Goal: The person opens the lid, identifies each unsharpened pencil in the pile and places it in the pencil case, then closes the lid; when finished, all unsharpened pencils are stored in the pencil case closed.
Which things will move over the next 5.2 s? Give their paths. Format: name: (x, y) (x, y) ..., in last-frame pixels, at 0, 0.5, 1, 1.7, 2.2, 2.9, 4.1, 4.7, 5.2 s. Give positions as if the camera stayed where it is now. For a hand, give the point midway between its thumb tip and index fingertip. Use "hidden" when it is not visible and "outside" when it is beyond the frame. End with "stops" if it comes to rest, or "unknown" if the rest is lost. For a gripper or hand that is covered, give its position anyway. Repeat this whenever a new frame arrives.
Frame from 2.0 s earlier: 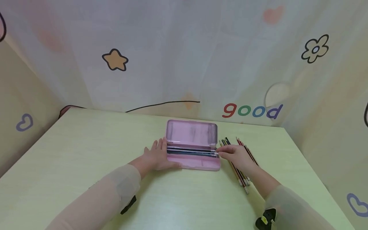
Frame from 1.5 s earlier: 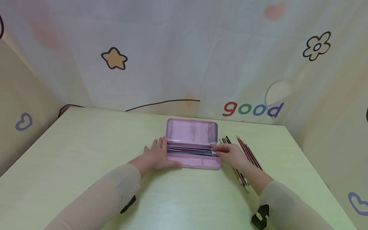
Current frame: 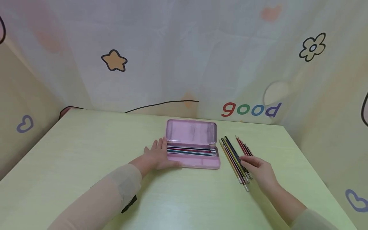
black pencil: (237, 156) (237, 156) (237, 156) (239, 156) (247, 150) (247, 146) (210, 146) (203, 148) (196, 147)
right hand: (239, 155) (247, 167) (248, 172) (250, 170) (264, 156) (269, 151) (235, 144) (230, 142) (222, 140)

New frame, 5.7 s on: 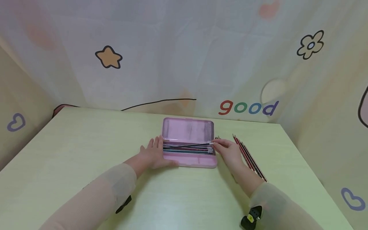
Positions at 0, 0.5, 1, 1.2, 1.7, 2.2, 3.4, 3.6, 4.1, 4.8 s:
yellow pencil: (231, 158) (231, 158) (231, 158) (231, 158) (231, 158) (231, 158) (231, 158) (231, 158) (231, 159) (242, 146)
right hand: (213, 141) (212, 144) (212, 145) (213, 145) (224, 142) (243, 162) (243, 173) (242, 173) (243, 171) (261, 157)

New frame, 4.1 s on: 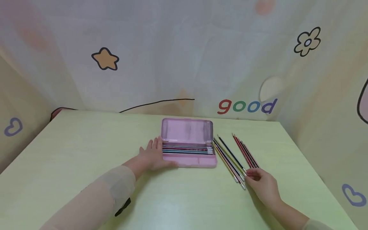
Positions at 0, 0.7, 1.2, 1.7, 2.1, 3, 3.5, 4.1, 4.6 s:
yellow pencil: (231, 158) (242, 145) (217, 147) (200, 146) (194, 146) (190, 150) (188, 153) stops
right hand: (243, 170) (261, 155) (240, 152) (226, 146) (220, 144) (214, 145) (212, 147) (231, 152) (243, 166)

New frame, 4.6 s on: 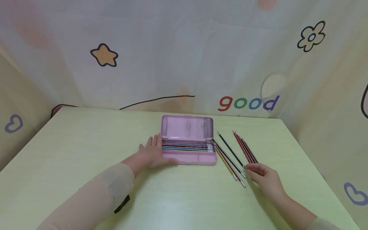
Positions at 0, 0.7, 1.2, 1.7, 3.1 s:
dark blue striped pencil: (229, 158) (229, 158) (229, 159) (239, 153) (189, 144)
right hand: (244, 164) (240, 168) (241, 170) (259, 158) (214, 140)

